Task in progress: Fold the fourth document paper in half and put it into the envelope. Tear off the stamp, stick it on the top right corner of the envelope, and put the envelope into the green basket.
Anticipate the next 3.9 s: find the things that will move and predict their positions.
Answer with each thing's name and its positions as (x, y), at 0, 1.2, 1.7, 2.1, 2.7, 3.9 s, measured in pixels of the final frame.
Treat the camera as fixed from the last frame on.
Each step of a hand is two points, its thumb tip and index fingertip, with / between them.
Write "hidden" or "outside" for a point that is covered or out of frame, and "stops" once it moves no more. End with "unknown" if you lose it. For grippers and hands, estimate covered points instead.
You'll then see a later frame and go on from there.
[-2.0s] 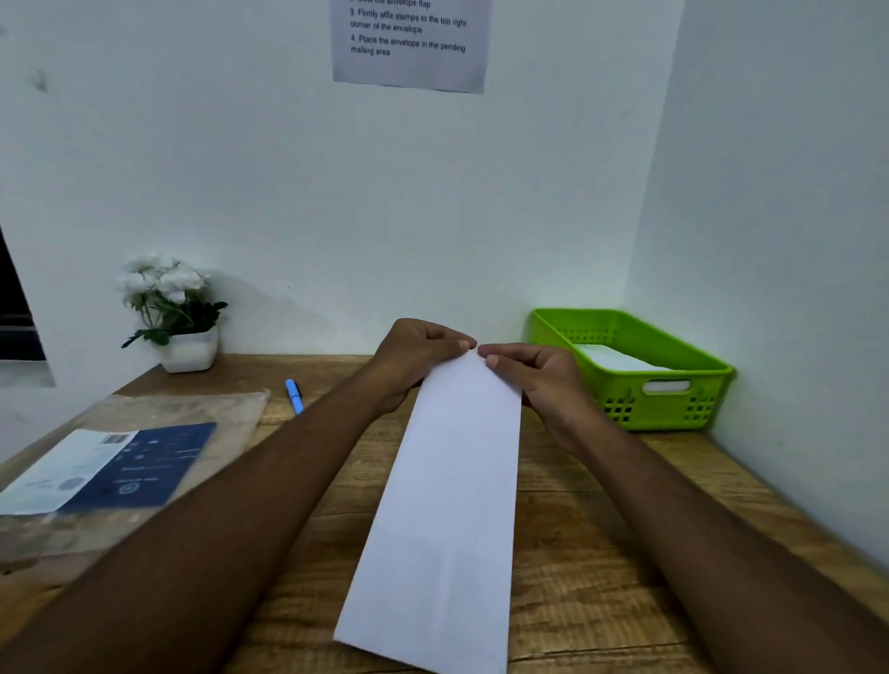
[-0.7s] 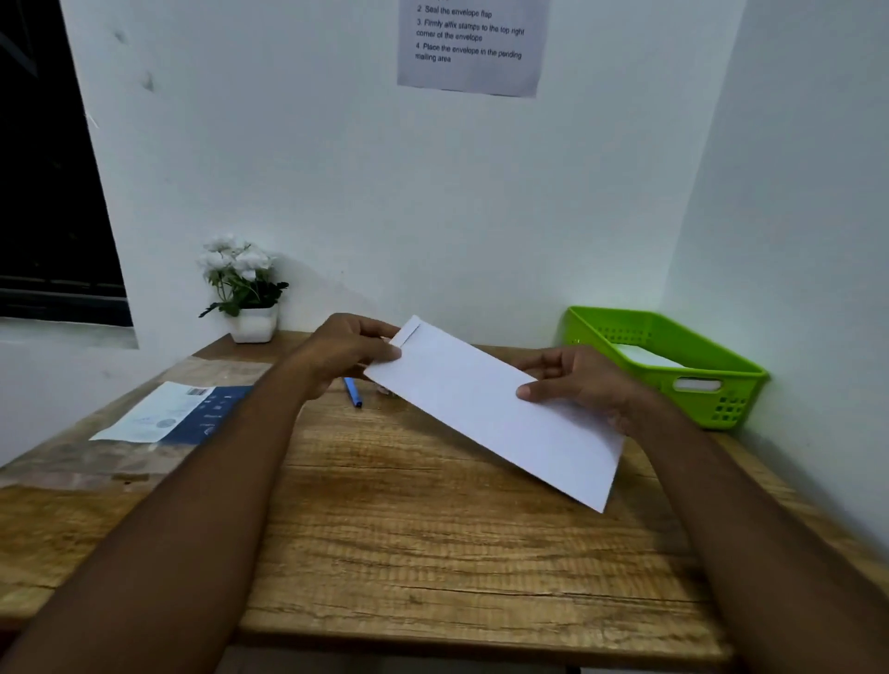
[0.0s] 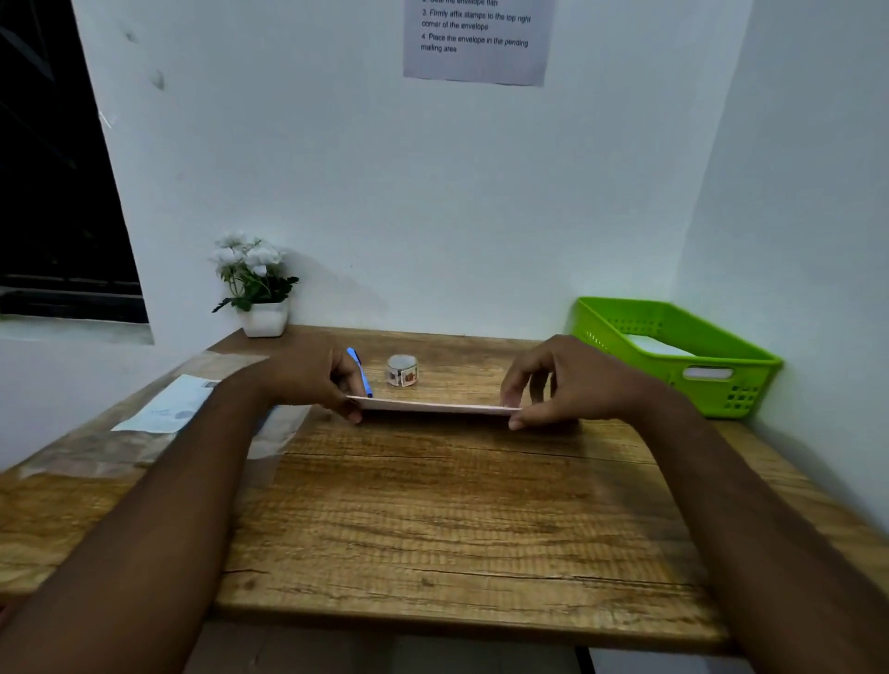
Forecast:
long white envelope: (433, 406) (485, 424) stops
small roll of stamps: (401, 370) (401, 370) (444, 365) (479, 364) (483, 350) (477, 352)
left hand: (358, 422)/(367, 410) (425, 372)/(417, 333) (455, 384)/(454, 353) (481, 395)/(487, 332) (485, 367)/(479, 336) (479, 380)/(483, 328)
right hand: (509, 426)/(509, 406) (514, 430)/(514, 417) (516, 392)/(517, 389) (486, 374)/(497, 351) (484, 376)/(493, 341) (492, 368)/(474, 332)

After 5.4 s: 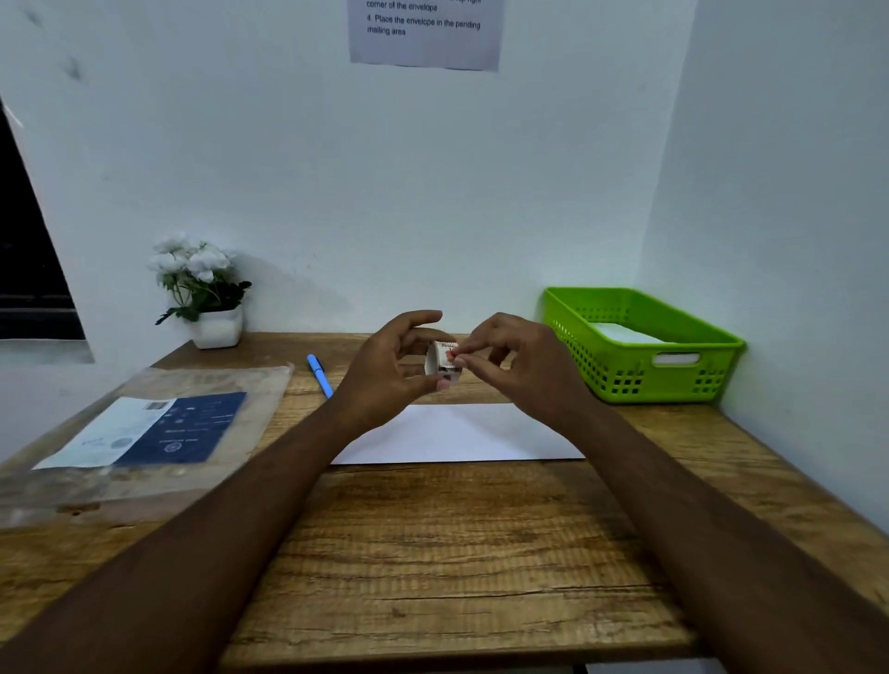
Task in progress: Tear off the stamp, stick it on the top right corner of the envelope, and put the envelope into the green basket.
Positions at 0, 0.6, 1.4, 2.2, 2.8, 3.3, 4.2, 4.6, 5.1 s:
small roll of stamps: (443, 361) (445, 360) (443, 364) (452, 377) (452, 376) (442, 355) (442, 367) stops
left hand: (447, 387)/(438, 317) (447, 388)/(439, 318) (449, 393)/(441, 324) (463, 374)/(455, 329) (456, 378)/(454, 329) (455, 378)/(455, 339) (445, 389)/(456, 343) (444, 390)/(457, 343) (463, 382)/(456, 342)

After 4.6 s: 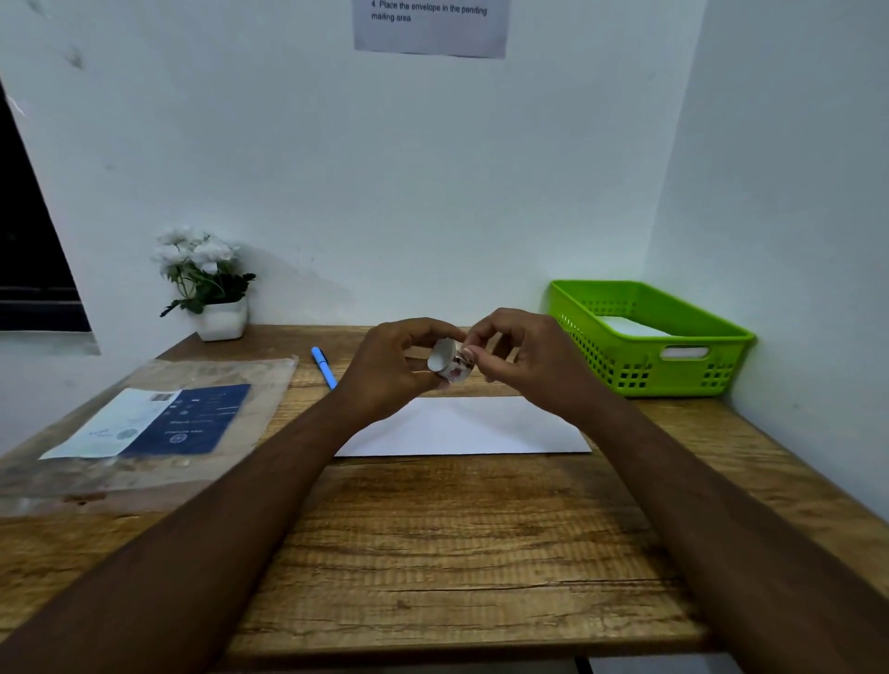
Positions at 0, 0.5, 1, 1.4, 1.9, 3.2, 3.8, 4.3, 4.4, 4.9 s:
small roll of stamps: (449, 360) (448, 357) (450, 358) (447, 348) (449, 346) (441, 348) (419, 348) (384, 346) stops
stamp with red picture: hidden hidden hidden (459, 351) (461, 350) (457, 346) (485, 320) (493, 334) (494, 343) (501, 354)
left hand: (449, 382)/(463, 335) (468, 375)/(462, 334) (465, 383)/(462, 333) (452, 385)/(451, 314) (459, 381)/(459, 322) (456, 373)/(448, 334) (436, 364)/(418, 341) (392, 354)/(384, 333) (388, 347)/(384, 328) (450, 343)/(455, 340)
right hand: (467, 350)/(469, 348) (467, 359)/(467, 350) (472, 353)/(472, 353) (458, 371)/(457, 328) (460, 366)/(461, 332) (467, 341)/(471, 341) (492, 316)/(501, 312) (488, 342)/(508, 322) (487, 344)/(510, 321) (509, 338)/(502, 341)

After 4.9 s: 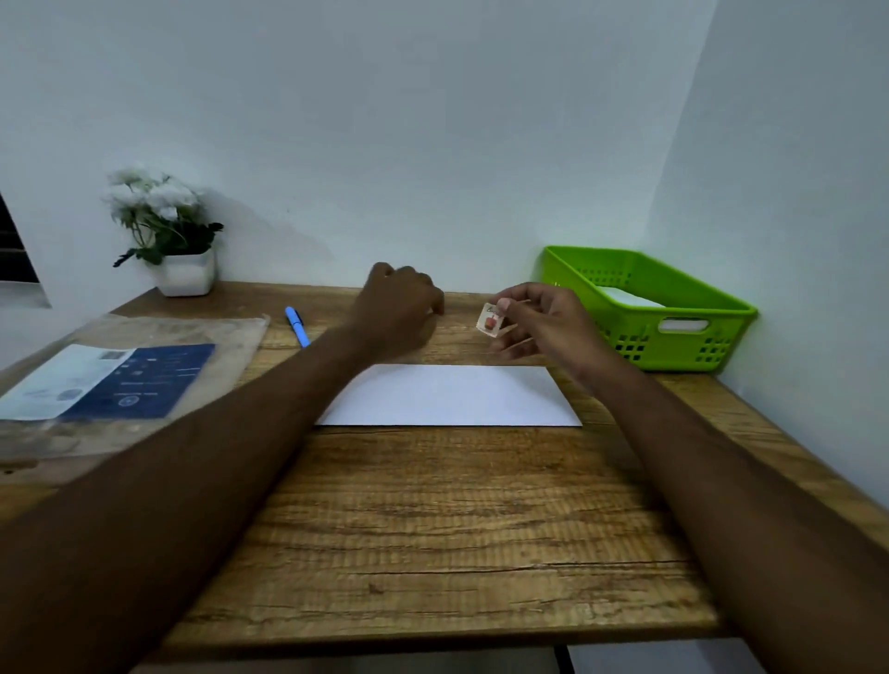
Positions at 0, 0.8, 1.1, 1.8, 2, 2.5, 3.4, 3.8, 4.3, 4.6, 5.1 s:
long white envelope: (447, 395) (434, 402) (431, 412) (411, 404) (406, 399) stops
stamp with red picture: (490, 320) (517, 310) (525, 334) (530, 351) stops
left hand: (436, 307)/(442, 304) (532, 387)/(510, 364) (520, 390)/(512, 368) (498, 341)/(503, 341) (498, 341)/(502, 342) (507, 338)/(508, 343) stops
right hand: (500, 303)/(493, 306) (520, 304)/(519, 302) (531, 328)/(523, 323) (535, 339)/(533, 341) (533, 343)/(533, 342) (532, 342)/(534, 344) (528, 348)/(531, 343) (526, 349)/(530, 343) (526, 340)/(531, 346) (519, 348)/(524, 353) (522, 351)/(526, 351)

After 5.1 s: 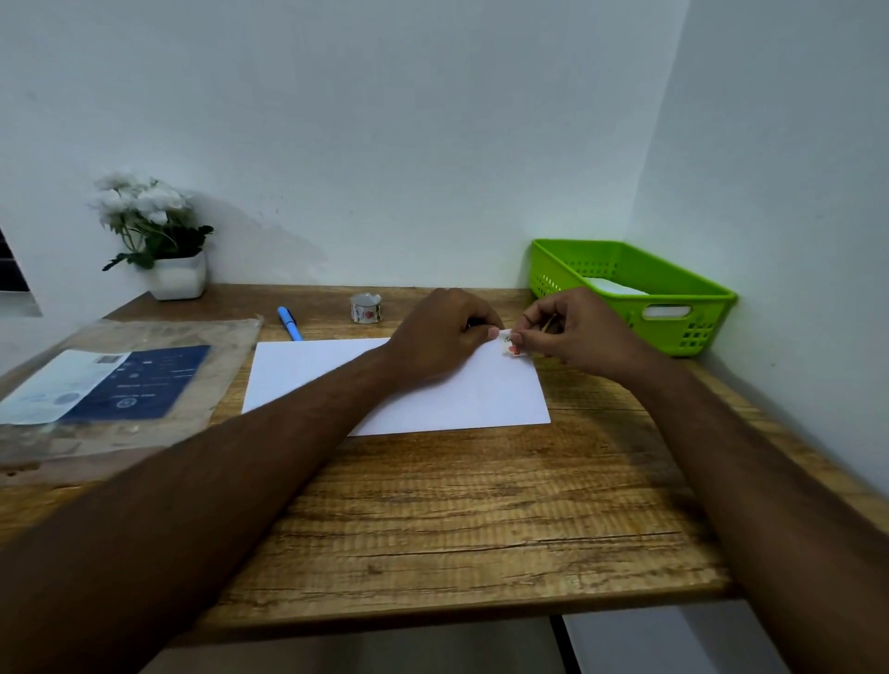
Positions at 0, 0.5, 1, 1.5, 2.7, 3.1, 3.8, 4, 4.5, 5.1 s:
long white envelope: (396, 384) (396, 383) (395, 379) (394, 377) (389, 372) (387, 374) (484, 283) (496, 260) (482, 217) (509, 215)
stamp with red picture: (514, 346) (511, 343) (509, 335) (510, 328) (502, 331) (504, 337) (570, 266) (586, 251) (548, 289) (590, 308)
left hand: (493, 327)/(500, 331) (504, 329)/(502, 334) (501, 320)/(497, 321) (498, 315)/(499, 319) (482, 305)/(490, 292) (493, 310)/(499, 294) (527, 325)/(498, 334) (542, 320)/(508, 347) (479, 293)/(479, 281) (498, 304)/(466, 242)
right hand: (511, 342)/(515, 342) (497, 338)/(511, 336) (509, 317)/(514, 326) (496, 343)/(497, 346) (508, 321)/(495, 332) (503, 329)/(498, 339) (582, 255)/(562, 260) (602, 240)/(583, 239) (546, 280)/(553, 260) (546, 299)/(551, 285)

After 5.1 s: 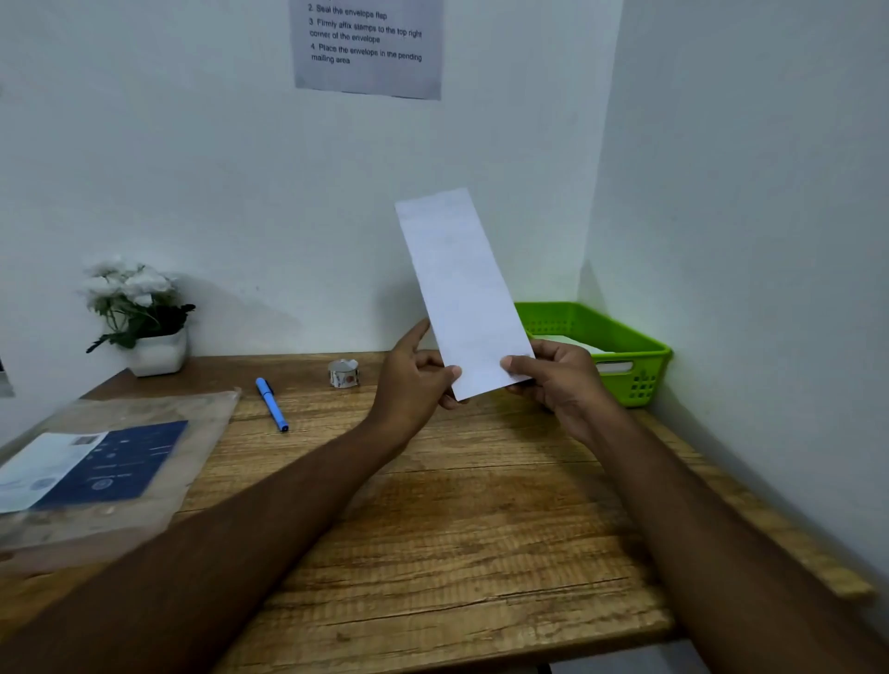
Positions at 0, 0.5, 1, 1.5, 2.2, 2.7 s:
long white envelope: (463, 292) (526, 332) (602, 337) (600, 347) (597, 347) (584, 346)
stamp with red picture: (541, 369) (574, 382) (660, 349) hidden hidden hidden
left hand: (458, 370)/(428, 316) (515, 384)/(491, 337) (620, 369)/(586, 366) (581, 352)/(575, 356) (576, 360)/(572, 337) (508, 379)/(513, 367)
right hand: (502, 363)/(505, 350) (583, 369)/(580, 348) (665, 336)/(649, 335) (645, 352)/(651, 351) (649, 356)/(635, 338) (572, 373)/(566, 359)

